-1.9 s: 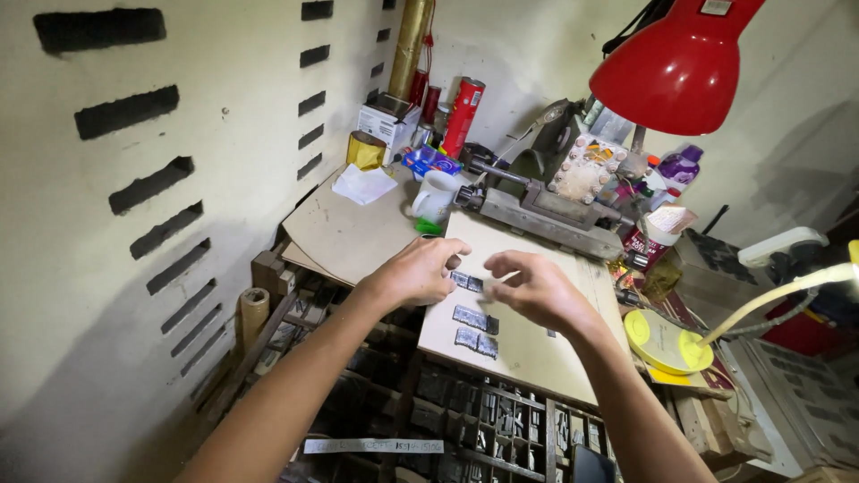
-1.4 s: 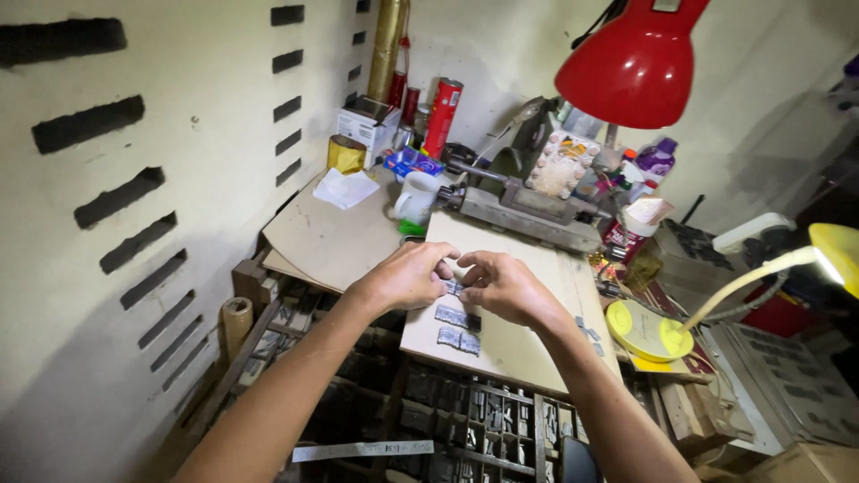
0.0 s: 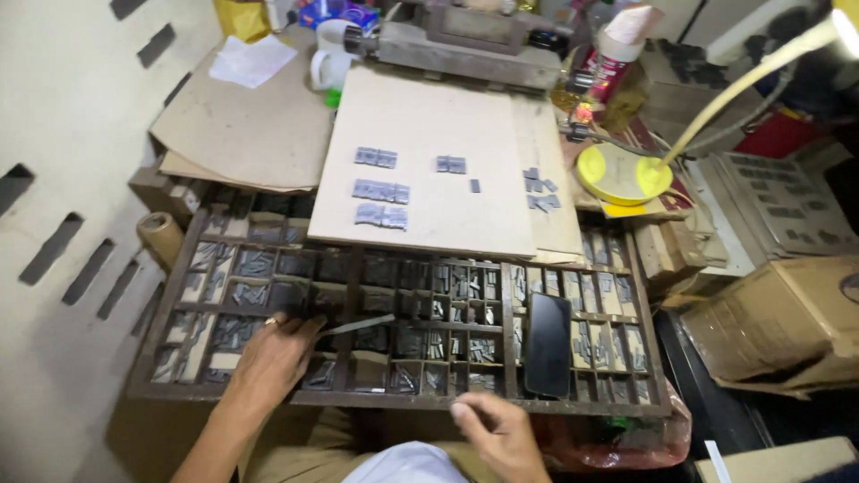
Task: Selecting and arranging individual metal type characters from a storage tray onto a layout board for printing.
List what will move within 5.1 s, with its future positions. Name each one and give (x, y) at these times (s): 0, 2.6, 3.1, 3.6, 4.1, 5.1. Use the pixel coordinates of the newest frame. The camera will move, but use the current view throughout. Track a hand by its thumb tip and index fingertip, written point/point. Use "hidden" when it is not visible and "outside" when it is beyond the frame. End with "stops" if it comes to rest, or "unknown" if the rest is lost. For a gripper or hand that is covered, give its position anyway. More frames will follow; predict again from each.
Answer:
white paper strip: (357, 325) hidden hidden (418, 351) (414, 368) (422, 357)
left hand: (302, 342)/(320, 317) (349, 342)/(361, 329) unknown

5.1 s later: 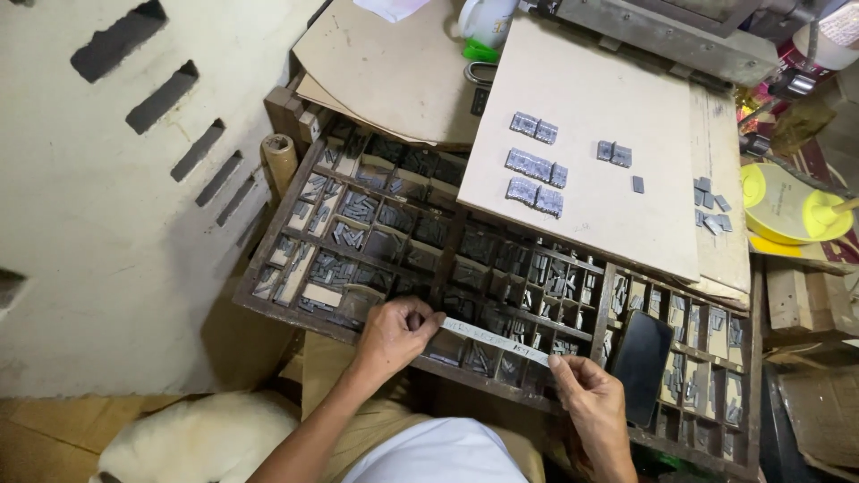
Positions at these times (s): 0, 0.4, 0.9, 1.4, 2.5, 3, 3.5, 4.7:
white paper strip: (497, 341) (694, 381) (706, 415) (705, 406) (631, 362) (631, 362) hidden hidden
wide dark wooden type tray: (497, 288) (490, 297) (479, 297) (500, 296) (475, 295) (488, 284) (494, 263) hidden
left hand: (439, 316)/(431, 325) (287, 299)/(252, 287) unknown
right hand: (553, 360)/(548, 368) (712, 453)/(707, 449) (736, 470)/(735, 460) (720, 454)/(726, 437) (726, 468)/(706, 470) (715, 416)/(684, 407) (722, 295)/(687, 302) (613, 279)/(626, 301)

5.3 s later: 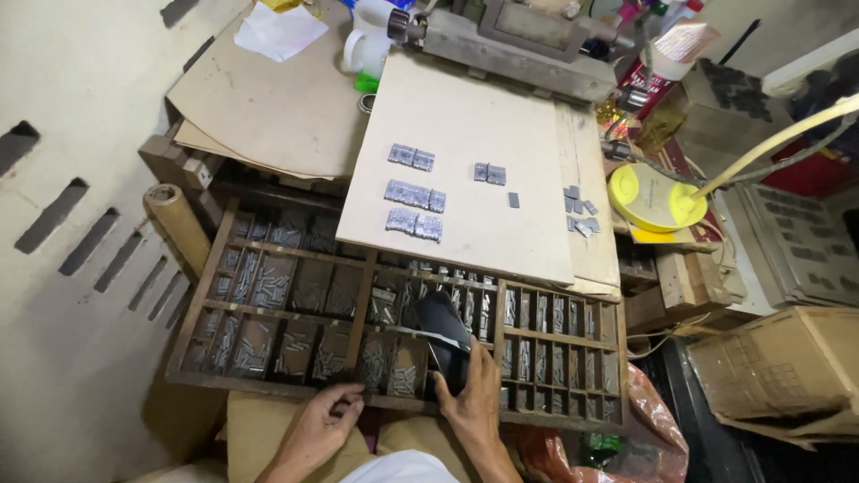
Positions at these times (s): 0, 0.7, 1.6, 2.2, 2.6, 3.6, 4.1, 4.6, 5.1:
white paper strip: (427, 335) (424, 369) (448, 377) (460, 394) (457, 376) (517, 298) (552, 310) stops
black smartphone: (444, 335) (446, 344) (559, 348) (549, 355) stops
left hand: (360, 403)/(365, 389) (410, 393)/(411, 383) (436, 388)/(442, 369) (455, 380)/(441, 385) (453, 384)/(435, 381) (321, 369)/(321, 363) (317, 365)/(320, 346) (460, 386)/(457, 364) (469, 400)/(473, 385)
right hand: (438, 376)/(473, 338) (467, 389)/(473, 369) (575, 389)/(583, 377) (470, 394)/(482, 382) (465, 384)/(461, 398) (531, 305)/(541, 295) (443, 330)/(432, 316) (487, 370)/(479, 363) (474, 386)/(459, 385)

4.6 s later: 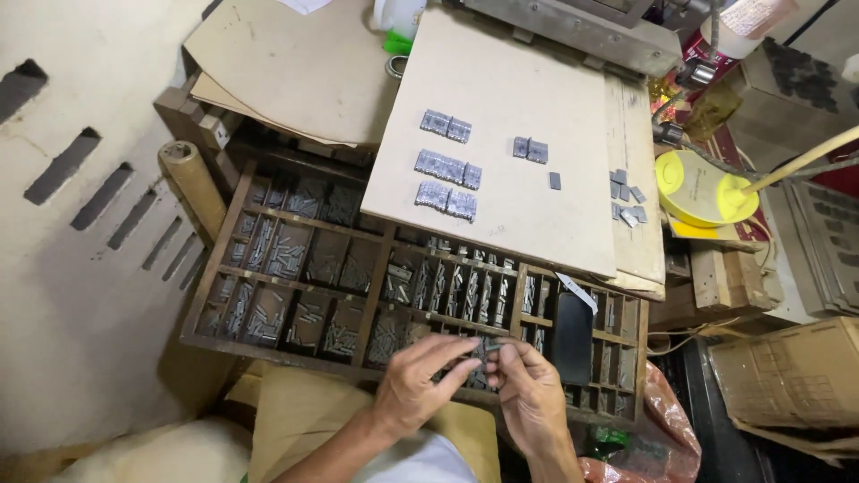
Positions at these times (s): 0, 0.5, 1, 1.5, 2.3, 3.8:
small bunch of metal type pieces: (485, 347) (487, 361) (444, 341) (443, 349) (442, 344) (481, 388)
left hand: (476, 367)/(474, 344) (485, 382)/(491, 367) (440, 349)/(449, 323) (439, 356)/(449, 342) (437, 357)/(448, 338) (478, 397)/(483, 377)
right hand: (505, 352)/(496, 345) (490, 368)/(474, 365) (515, 282)/(513, 279) (520, 266)/(524, 262) (529, 288)/(525, 272) (514, 403)/(510, 393)

